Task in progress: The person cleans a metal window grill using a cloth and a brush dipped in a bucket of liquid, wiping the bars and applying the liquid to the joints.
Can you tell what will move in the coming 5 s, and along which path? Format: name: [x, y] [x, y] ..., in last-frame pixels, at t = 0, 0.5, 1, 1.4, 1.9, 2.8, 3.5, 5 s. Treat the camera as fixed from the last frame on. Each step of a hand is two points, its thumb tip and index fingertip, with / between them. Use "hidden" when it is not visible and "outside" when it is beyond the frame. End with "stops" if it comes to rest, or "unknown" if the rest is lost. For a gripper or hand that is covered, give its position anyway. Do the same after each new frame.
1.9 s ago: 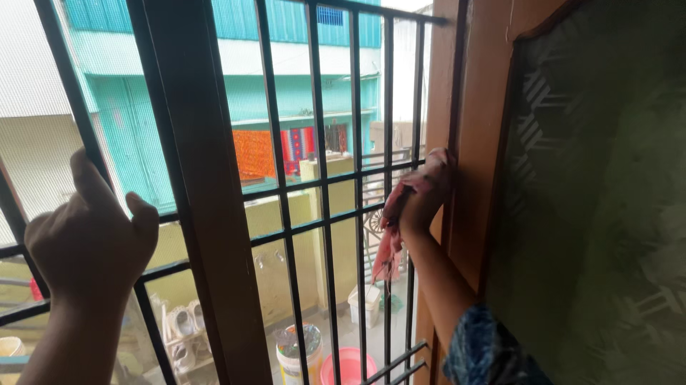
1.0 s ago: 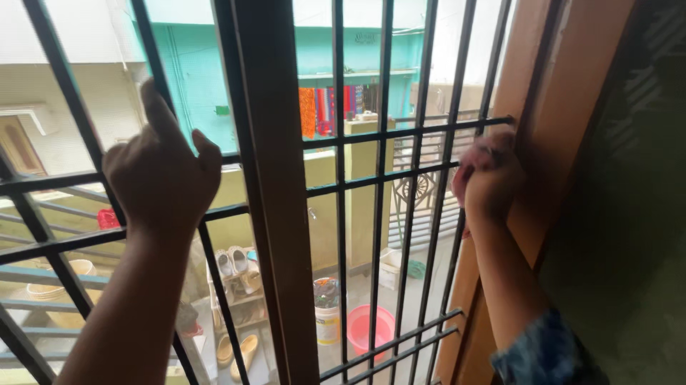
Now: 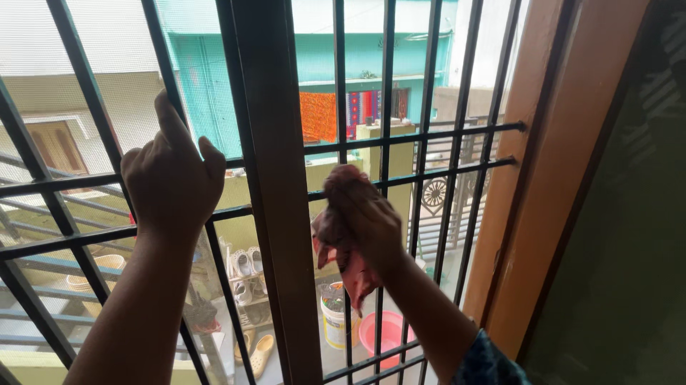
pink cloth: [343, 244] [353, 246] [397, 228] [388, 233] [434, 223] [445, 228] [457, 213] [440, 202]
left hand: [196, 139]/[154, 94] [188, 140]/[148, 98] [186, 136]/[143, 92] [185, 136]/[144, 93] [192, 135]/[149, 88] [188, 135]/[151, 102] [181, 140]/[144, 96] [191, 133]/[148, 91]
right hand: [344, 209]/[334, 190] [340, 201]/[347, 184] [415, 188]/[423, 165] [379, 196]/[389, 172] [437, 169]/[441, 147] [464, 172]/[470, 153] [482, 170]/[487, 152] [460, 144]/[481, 130]

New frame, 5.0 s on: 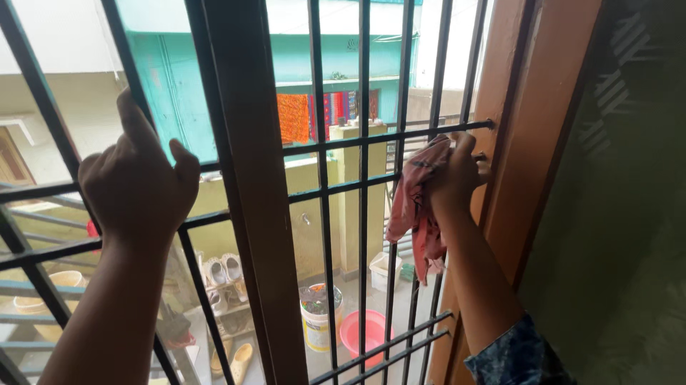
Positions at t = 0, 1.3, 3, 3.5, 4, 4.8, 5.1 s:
pink cloth: [418, 203] [400, 215] [407, 332] outside stops
toothbrush: hidden hidden outside outside outside [322, 308] [333, 217]
right hand: [436, 147]/[455, 134] [367, 158]/[395, 135] [432, 293]/[425, 288] outside outside [375, 313]/[348, 295] [382, 239]/[366, 223]

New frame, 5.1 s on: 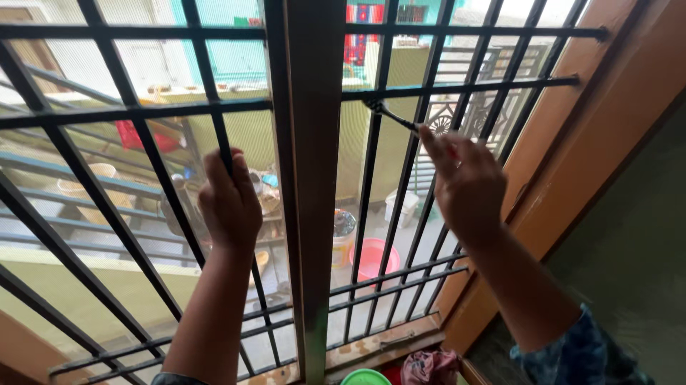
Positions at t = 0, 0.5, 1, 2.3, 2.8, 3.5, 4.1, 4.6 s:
toothbrush: [407, 125] [392, 219] [378, 277] [397, 344] outside [466, 107] [459, 149] [409, 284]
left hand: [234, 156]/[235, 154] [231, 148]/[232, 149] [234, 148]/[234, 152] [230, 151]/[237, 165] [234, 169]/[226, 195] [227, 150]/[239, 179] stops
right hand: [439, 161]/[426, 141] [420, 249]/[404, 230] [395, 290]/[386, 274] [413, 363]/[402, 345] outside [483, 142]/[475, 124] [470, 187]/[458, 168] [433, 306]/[418, 281]

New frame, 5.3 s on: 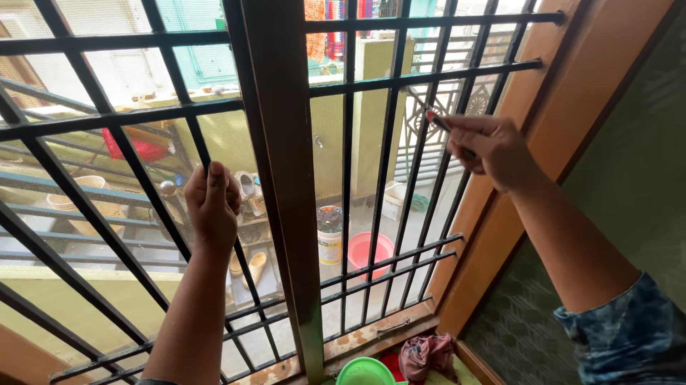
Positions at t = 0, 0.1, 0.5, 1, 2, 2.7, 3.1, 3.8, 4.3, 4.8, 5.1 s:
toothbrush: [432, 115] [429, 166] [438, 100] [407, 259] [451, 144] outside outside [484, 104] [492, 110] [480, 148] [430, 238]
left hand: [211, 166]/[226, 191] [209, 166]/[223, 191] [209, 168]/[223, 190] [209, 165]/[223, 188] [209, 165]/[222, 185] [221, 179]/[228, 202] [221, 179]/[226, 202] [224, 167]/[236, 186] [229, 171]/[244, 186] [225, 164]/[234, 185] [221, 163]/[233, 185]
right hand: [461, 137]/[445, 127] [447, 175]/[429, 170] [466, 124]/[449, 116] [434, 268]/[412, 254] [469, 165]/[453, 149] outside outside [509, 127]/[509, 116] [513, 132]/[513, 125] [495, 168]/[495, 169] [448, 246]/[445, 247]

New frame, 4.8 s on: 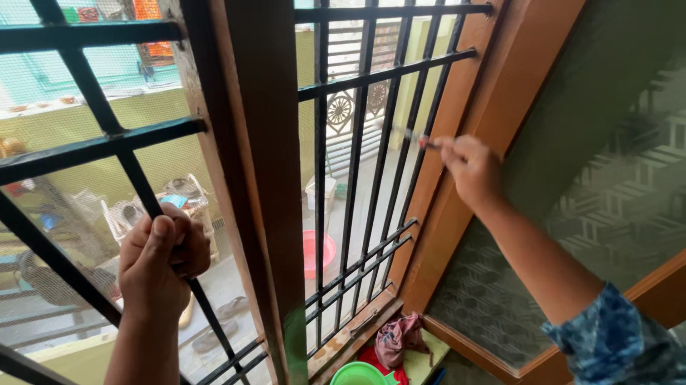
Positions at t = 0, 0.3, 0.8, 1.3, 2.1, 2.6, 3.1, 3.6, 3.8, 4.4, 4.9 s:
toothbrush: [422, 140] [388, 233] [404, 209] [406, 238] outside [399, 281] [417, 194] [417, 191] [405, 253] [455, 105] [439, 101]
left hand: [158, 218]/[176, 239] [152, 217]/[174, 241] [150, 224]/[174, 243] [139, 224]/[164, 247] [126, 263]/[134, 302] [139, 232]/[165, 255] [149, 230]/[172, 247] [147, 230]/[169, 248] [147, 228]/[168, 249] [151, 230]/[172, 250] [145, 234]/[166, 254]
right hand: [440, 157]/[439, 158] [407, 238]/[404, 239] [420, 215]/[416, 215] [428, 251]/[429, 250] outside [427, 302]/[422, 290] [449, 196]/[425, 178] [438, 203]/[423, 188] [428, 276]/[415, 257] [483, 116]/[463, 108] [464, 118]/[441, 111]

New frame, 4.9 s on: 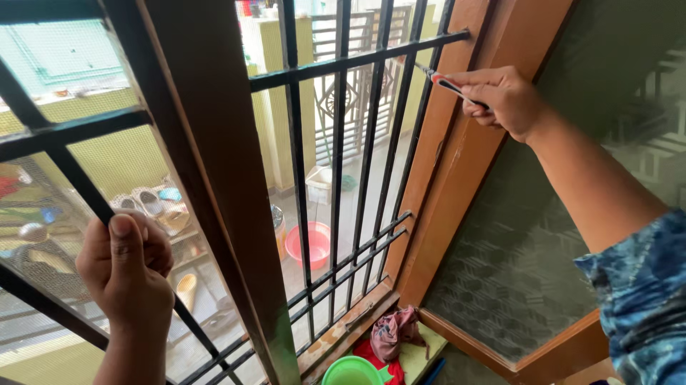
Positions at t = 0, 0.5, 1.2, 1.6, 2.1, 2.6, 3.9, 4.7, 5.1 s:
toothbrush: [441, 80] [415, 302] outside [409, 324] [435, 127] [463, 70] [431, 155] [331, 323] [325, 321]
left hand: [117, 223]/[144, 244] [116, 236]/[141, 253] [127, 252]/[144, 275] [100, 233]/[130, 265] [125, 221]/[150, 249] [121, 223]/[144, 256] [126, 223]/[147, 254] [106, 231]/[134, 255] [108, 232]/[136, 253]
right hand: [467, 98]/[443, 91] [428, 315]/[422, 304] outside [427, 330]/[431, 321] [460, 151]/[441, 126] [494, 111]/[472, 82] [445, 169]/[432, 161] [340, 354]/[333, 319] [342, 343]/[324, 321]

